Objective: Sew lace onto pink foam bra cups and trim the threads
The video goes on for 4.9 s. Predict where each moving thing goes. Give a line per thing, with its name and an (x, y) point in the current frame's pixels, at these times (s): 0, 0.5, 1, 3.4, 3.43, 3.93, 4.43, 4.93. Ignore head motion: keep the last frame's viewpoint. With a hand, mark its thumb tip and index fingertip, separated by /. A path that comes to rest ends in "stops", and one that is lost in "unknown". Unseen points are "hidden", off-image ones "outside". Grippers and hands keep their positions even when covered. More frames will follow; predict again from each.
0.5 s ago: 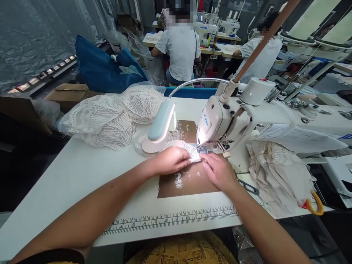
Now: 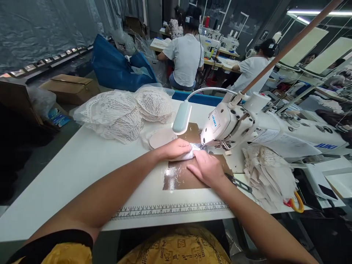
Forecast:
pink foam cup with white lace: (187, 153) (191, 158) (190, 155) (198, 170) (197, 172) (190, 181) (190, 188) (195, 194)
black thread snips: (241, 184) (241, 184) (241, 184) (234, 176) (234, 176) (229, 176) (233, 175) (209, 174)
left hand: (193, 149)/(184, 153) (195, 165)/(192, 168) (198, 165)/(200, 165) (190, 190)/(199, 193) (190, 190)/(199, 193) (189, 165)/(190, 153) (197, 173)/(193, 175) (203, 176)/(203, 179)
right hand: (190, 162)/(193, 154) (208, 186)/(202, 185) (213, 178)/(202, 173) (237, 182)/(231, 177) (239, 183)/(233, 178) (239, 184)/(229, 173) (233, 178)/(225, 166) (209, 178)/(202, 172)

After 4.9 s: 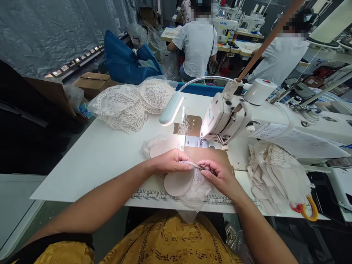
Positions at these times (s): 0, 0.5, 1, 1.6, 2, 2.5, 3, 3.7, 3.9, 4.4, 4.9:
pink foam cup with white lace: (186, 185) (186, 188) (185, 191) (184, 195) (185, 184) (181, 190) (183, 195) (182, 196) (182, 197) (196, 197) (202, 197)
pink foam cup with white lace: (163, 147) (163, 147) (163, 147) (163, 147) (163, 147) (163, 147) (163, 147) (163, 147) (163, 147) (161, 161) (171, 176)
black thread snips: (205, 168) (199, 169) (198, 168) (197, 167) (205, 169) (207, 175) (198, 171) (194, 167) (203, 158) (197, 189) (192, 162)
left hand: (194, 169)/(196, 172) (195, 172)/(193, 178) (196, 174)/(186, 179) (197, 177)/(189, 181) (170, 158)/(176, 155) (183, 176)/(189, 167) (191, 175)/(192, 177) (192, 174)/(185, 180) (187, 177)/(170, 181) (173, 149)/(170, 151) (179, 157)/(178, 154)
right hand: (202, 171)/(197, 165) (198, 170)/(195, 170) (196, 171)/(195, 169) (195, 169)/(194, 167) (199, 171)/(201, 176) (201, 178)/(202, 181) (198, 175)/(194, 168) (193, 169)/(192, 169) (202, 163)/(202, 155) (204, 190)/(200, 194) (187, 164)/(190, 169)

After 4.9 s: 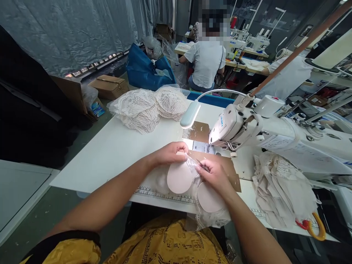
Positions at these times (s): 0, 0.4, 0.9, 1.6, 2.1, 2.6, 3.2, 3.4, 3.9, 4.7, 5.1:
pink foam cup with white lace: (211, 200) (211, 200) (211, 200) (211, 200) (211, 200) (211, 200) (211, 200) (211, 200) (211, 200) (167, 171) (154, 83)
pink foam cup with white lace: (180, 177) (180, 182) (181, 181) (181, 182) (180, 174) (181, 174) (183, 171) (184, 172) (183, 178) (131, 158) (121, 87)
black thread snips: (201, 164) (205, 164) (200, 166) (198, 168) (204, 162) (204, 159) (198, 162) (199, 163) (199, 161) (191, 154) (165, 98)
left hand: (190, 159)/(188, 156) (197, 169)/(195, 171) (197, 167)/(193, 173) (192, 173)/(194, 173) (186, 164)/(185, 164) (196, 164)/(193, 169) (198, 164)/(189, 169) (199, 164)/(184, 165) (198, 169)/(187, 172) (132, 151)/(141, 141) (116, 83)/(120, 78)
right hand: (196, 166)/(198, 172) (197, 167)/(196, 165) (200, 169)/(197, 167) (195, 169)/(195, 167) (196, 164)/(196, 162) (199, 162)/(197, 157) (197, 165)/(196, 164) (198, 164)/(197, 166) (199, 162)/(198, 164) (182, 157)/(179, 153) (162, 98)/(156, 87)

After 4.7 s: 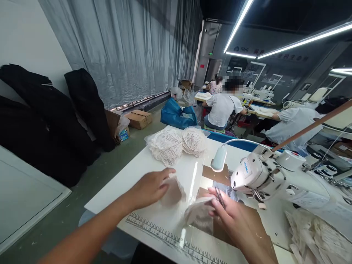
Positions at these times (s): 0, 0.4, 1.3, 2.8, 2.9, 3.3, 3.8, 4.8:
pink foam cup with white lace: (200, 211) (194, 130) (194, 135) stops
pink foam cup with white lace: (172, 191) (167, 130) (166, 138) stops
black thread snips: (219, 197) (196, 140) outside outside outside outside outside outside
pink foam cup with sheer mesh: hidden hidden hidden hidden hidden hidden (265, 261) (212, 261)
left hand: (167, 184)/(173, 175) (164, 127)/(168, 124) (237, 245)/(251, 223) (313, 233)/(316, 226) (319, 231)/(316, 228) (341, 252)/outside (268, 225)/(259, 215) (207, 221)/(194, 230)
right hand: (212, 198)/(206, 192) (194, 139)/(190, 131) outside outside/(312, 258) outside/(312, 257) outside/(308, 252) outside/(287, 253) (211, 237)/(207, 234)

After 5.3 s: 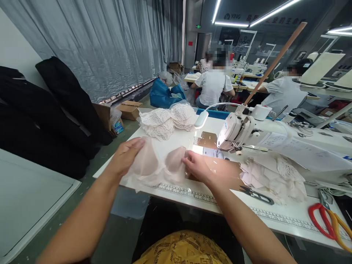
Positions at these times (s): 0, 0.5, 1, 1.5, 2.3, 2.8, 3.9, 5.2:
pink foam cup with sheer mesh: (143, 163) (167, 193) (224, 202) (212, 198) (222, 216) (212, 204) (206, 179) (201, 186)
pink foam cup with sheer mesh: (175, 164) (174, 160) (174, 160) (171, 152) (162, 153) stops
white lace piece: hidden (191, 170) (193, 169) (207, 173) (221, 209) (211, 200) (204, 174) (201, 184)
left hand: (147, 142)/(151, 145) (175, 169)/(167, 183) (217, 184)/(222, 177) (173, 164)/(174, 158) (206, 210)/(215, 183) (205, 193)/(208, 189) (193, 157)/(200, 159) (203, 185)/(203, 185)
right hand: (184, 156)/(183, 156) (201, 192)/(191, 177) (236, 198)/(223, 191) (218, 222)/(215, 222) (218, 203)/(214, 205) (218, 190)/(217, 170) (220, 176)/(221, 188) (208, 177)/(209, 182)

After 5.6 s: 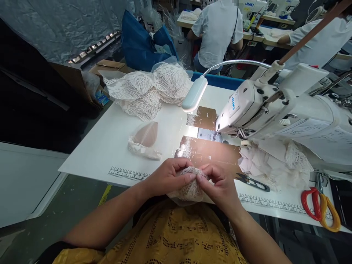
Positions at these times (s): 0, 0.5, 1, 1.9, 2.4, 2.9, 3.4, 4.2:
pink foam cup with sheer mesh: (190, 188) (193, 188) (195, 188) (197, 148) (197, 143) (197, 139) (197, 133) (181, 140)
white lace piece: (190, 183) (193, 183) (195, 184) (199, 153) (199, 148) (199, 145) (199, 141) (183, 152)
left hand: (196, 176)/(195, 177) (202, 175)/(198, 177) (206, 165)/(202, 169) (214, 150)/(209, 154) (212, 144)/(213, 141) (210, 142)/(214, 138) (207, 138)/(213, 133) (123, 138)/(125, 142)
right hand: (197, 176)/(200, 182) (203, 172)/(204, 177) (209, 168)/(209, 171) (220, 155)/(212, 155) (221, 150)/(212, 145) (220, 152)/(212, 142) (221, 152)/(211, 142) (218, 152)/(211, 146)

